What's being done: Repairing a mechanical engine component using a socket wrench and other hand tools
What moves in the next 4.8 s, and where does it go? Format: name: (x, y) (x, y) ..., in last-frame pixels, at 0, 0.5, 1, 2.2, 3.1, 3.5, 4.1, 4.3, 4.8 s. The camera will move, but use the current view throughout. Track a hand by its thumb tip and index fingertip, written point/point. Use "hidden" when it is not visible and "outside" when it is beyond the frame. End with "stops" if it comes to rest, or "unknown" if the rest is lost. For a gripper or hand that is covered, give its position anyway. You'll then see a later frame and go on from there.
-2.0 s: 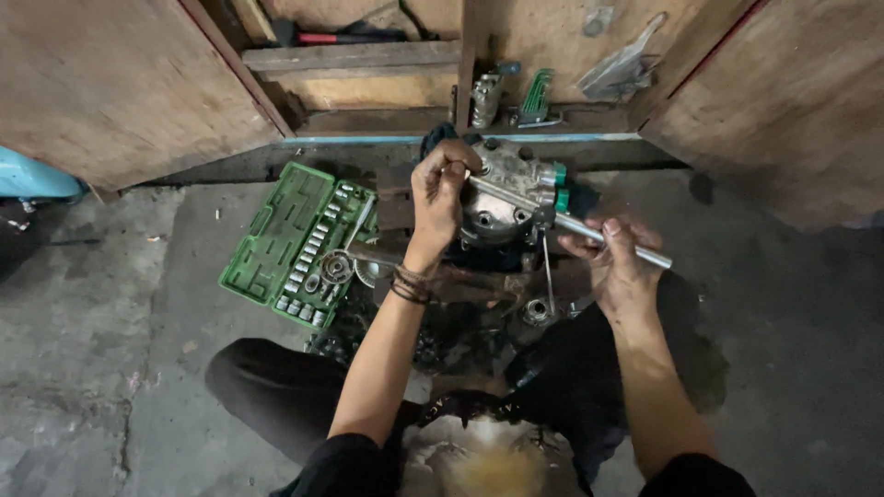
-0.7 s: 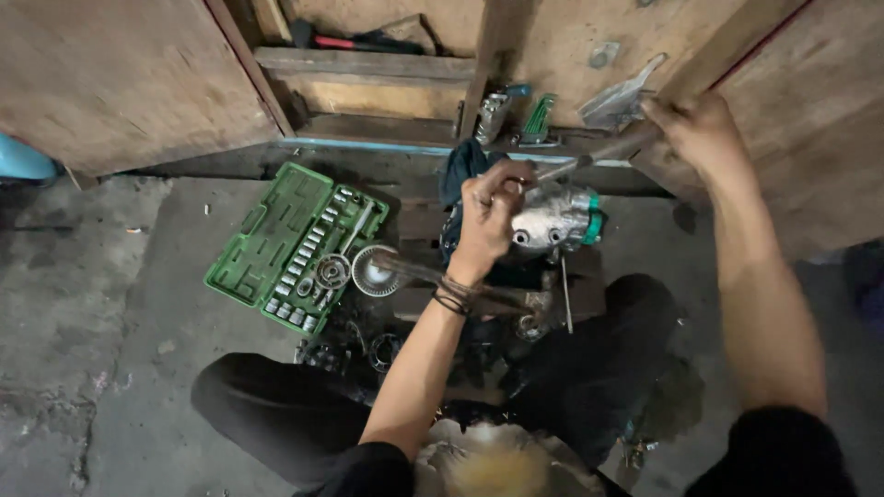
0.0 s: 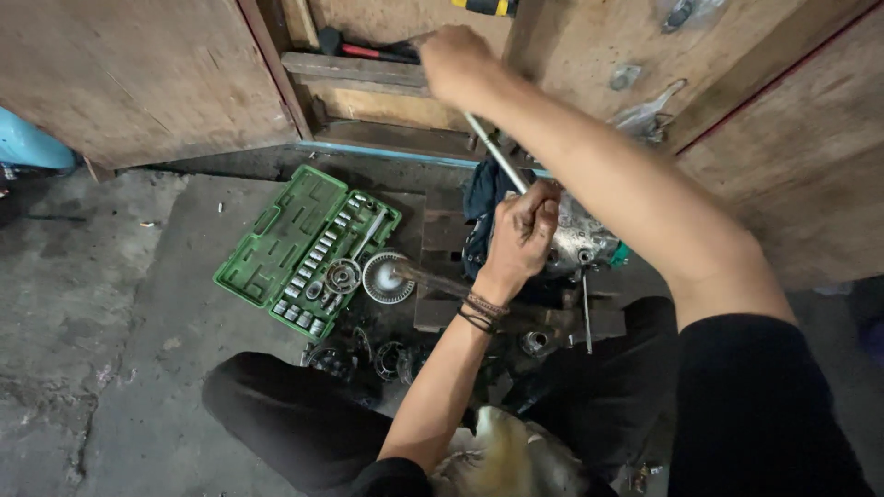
sliding T-handle socket wrench: (486, 141) (456, 193) (492, 281) (534, 112) (508, 284) (590, 273) (578, 132) (522, 115) (439, 201)
left hand: (553, 203)/(559, 211) (519, 241)/(520, 217) (513, 225)/(512, 176) (516, 219)/(513, 183) (514, 225)/(522, 194) (523, 224)/(527, 191) (523, 224)/(524, 188) (524, 225)/(524, 188) (480, 227)/(472, 217)
right hand: (449, 75)/(449, 77) (333, 207)/(340, 204) (450, 377)/(433, 384) (530, 59)/(541, 72) (473, 391)/(461, 378) (632, 357)/(635, 344) (605, 83)/(602, 95) (506, 70)/(519, 58) (354, 216)/(359, 221)

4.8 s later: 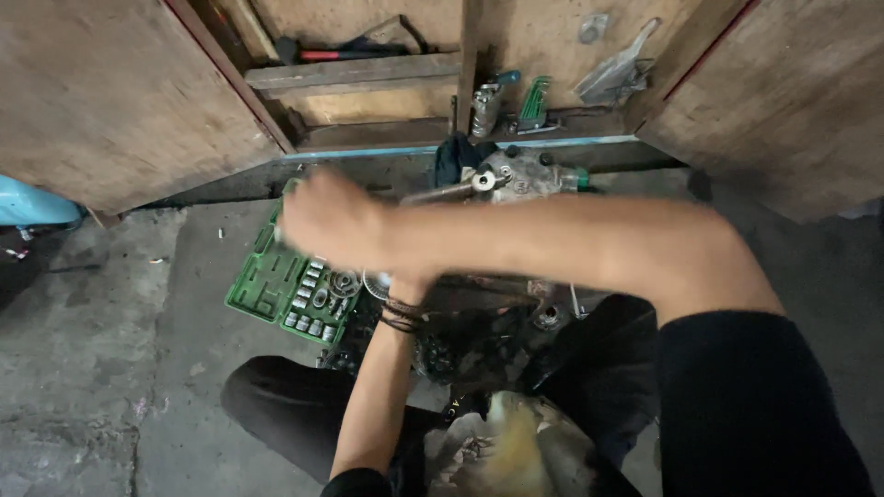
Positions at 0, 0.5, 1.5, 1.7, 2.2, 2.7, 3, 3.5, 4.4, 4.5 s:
sliding T-handle socket wrench: (401, 202) (487, 280) (485, 93) (430, 106) (394, 241) (516, 271) (584, 206) (589, 176) (584, 194) (586, 196)
chrome socket: hidden hidden (475, 191) (479, 194) (480, 193) (480, 191) (481, 185) (485, 182) (492, 175) (494, 177)
left hand: (446, 221)/(437, 211) (475, 212)/(477, 181) (483, 207)/(468, 175) (487, 210)/(473, 178) (488, 205)/(478, 186) (485, 208)/(479, 177) (496, 202)/(475, 175) (497, 200)/(477, 169) (484, 206)/(477, 174) (483, 207)/(478, 172)
right hand: (318, 230)/(324, 235) (492, 371)/(484, 362) (466, 48)/(480, 40) (387, 69)/(396, 57) (345, 284)/(351, 293) (527, 361)/(521, 348) (660, 241)/(663, 225) (663, 177)/(667, 176) (657, 231)/(642, 224) (658, 233)/(643, 227)

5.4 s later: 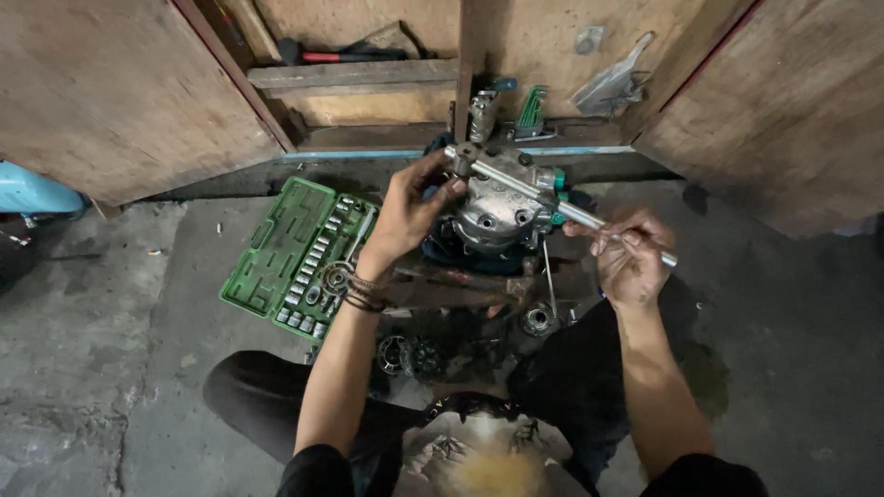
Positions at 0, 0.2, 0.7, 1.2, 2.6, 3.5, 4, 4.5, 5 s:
sliding T-handle socket wrench: (559, 206) (560, 208) (561, 218) (550, 137) (544, 244) (403, 128) (435, 260) (571, 207) (480, 107)
chrome socket: (459, 177) (460, 180) (464, 188) stops
left hand: (462, 187)/(460, 165) (464, 192)/(462, 168) (468, 198)/(464, 186) (464, 203)/(462, 167) (475, 203)/(463, 173) (467, 203)/(461, 172) (474, 206)/(471, 183) (471, 204)/(465, 175) (467, 203)/(462, 168)
right hand: (628, 237)/(610, 228) (633, 243)/(613, 234) (645, 257)/(639, 243) (614, 96)/(617, 98) (615, 309)/(584, 302) (354, 116)/(374, 115) (407, 309)/(402, 299) (628, 225)/(647, 215) (468, 68)/(475, 69)

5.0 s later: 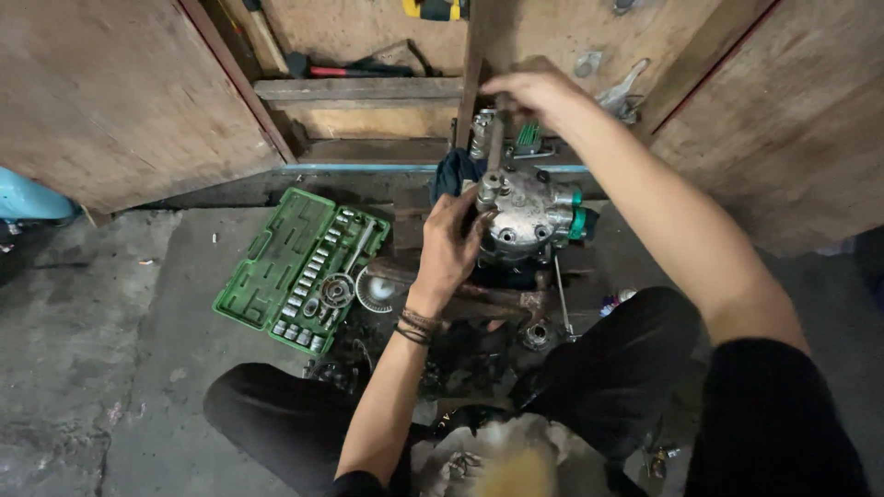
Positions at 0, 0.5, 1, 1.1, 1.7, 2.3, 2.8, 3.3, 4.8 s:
sliding T-handle socket wrench: (499, 127) (396, 211) (533, 272) (563, 258) (519, 119) (380, 192) (512, 282) (565, 156) (573, 247)
left hand: (486, 221)/(483, 187) (491, 217)/(485, 202) (489, 219)/(481, 191) (491, 217)/(483, 191) (486, 218)/(483, 187) (483, 220)/(487, 213) (487, 221)/(485, 190) stops
right hand: (485, 88)/(491, 90) (352, 243)/(342, 231) (536, 347)/(538, 325) (588, 308)/(578, 293) (525, 85)/(529, 99) (358, 190)/(352, 188) (506, 339)/(510, 325) (593, 128)/(602, 145) (580, 278)/(580, 268)

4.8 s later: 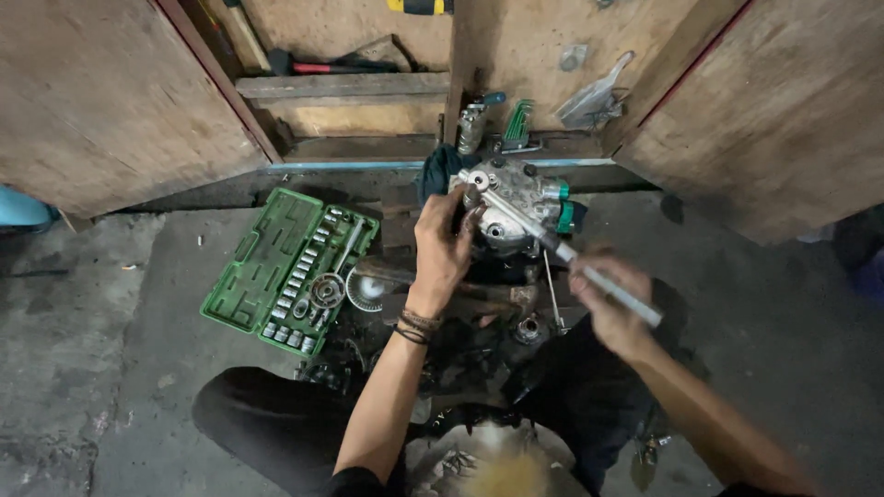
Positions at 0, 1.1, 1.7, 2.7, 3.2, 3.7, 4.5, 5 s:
sliding T-handle socket wrench: (559, 248) (379, 142) (475, 282) (480, 110) (363, 196) (517, 278) (491, 113) (367, 200)
right hand: (568, 279)/(567, 268) (364, 154)/(369, 138) (464, 314)/(464, 307) (476, 79)/(471, 88) (361, 208)/(340, 196) (522, 319)/(518, 305) (475, 94)/(481, 89) (352, 218)/(339, 198)

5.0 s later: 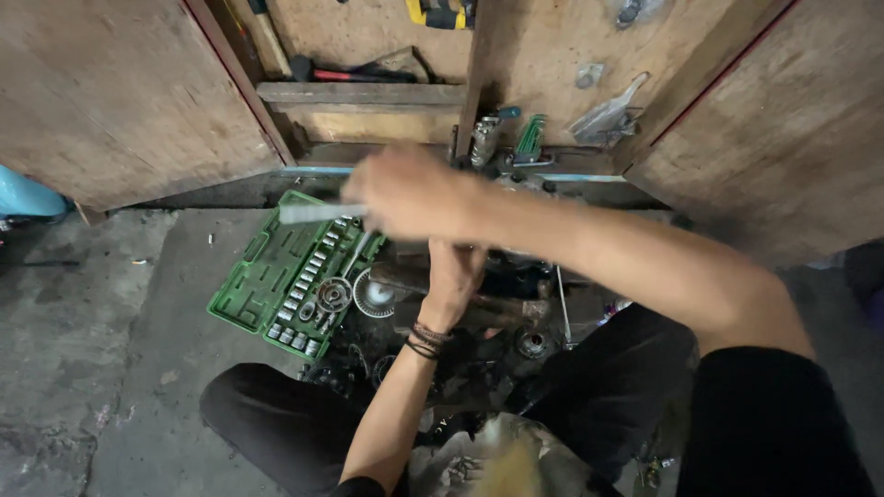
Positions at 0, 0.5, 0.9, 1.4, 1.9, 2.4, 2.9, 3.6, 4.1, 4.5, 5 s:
sliding T-handle socket wrench: (384, 208) (528, 287) (592, 206) (526, 117) (517, 94) (592, 161) (671, 349) (646, 375) (635, 375) (630, 372) (616, 373)
chrome socket: (491, 209) (495, 209) (490, 205) (486, 208) (483, 195) (520, 324) hidden hidden hidden hidden hidden
left hand: (503, 225)/(490, 209) (501, 223)/(491, 200) (503, 219)/(490, 205) (500, 220)/(482, 198) (492, 210)/(484, 180) (497, 241)/(495, 214) (421, 298)/(413, 284) (431, 253)/(434, 239) (434, 250)/(436, 236) (445, 253)/(440, 243) (462, 272)/(440, 233)
right hand: (369, 225)/(356, 205) (543, 326)/(529, 312) (617, 212)/(621, 201) (531, 72)/(524, 85) (531, 27)/(513, 45) (627, 80)/(611, 100) (718, 295)/(700, 293) (684, 326)/(667, 331) (668, 325)/(653, 331) (662, 326)/(647, 332) (648, 324)/(635, 333)

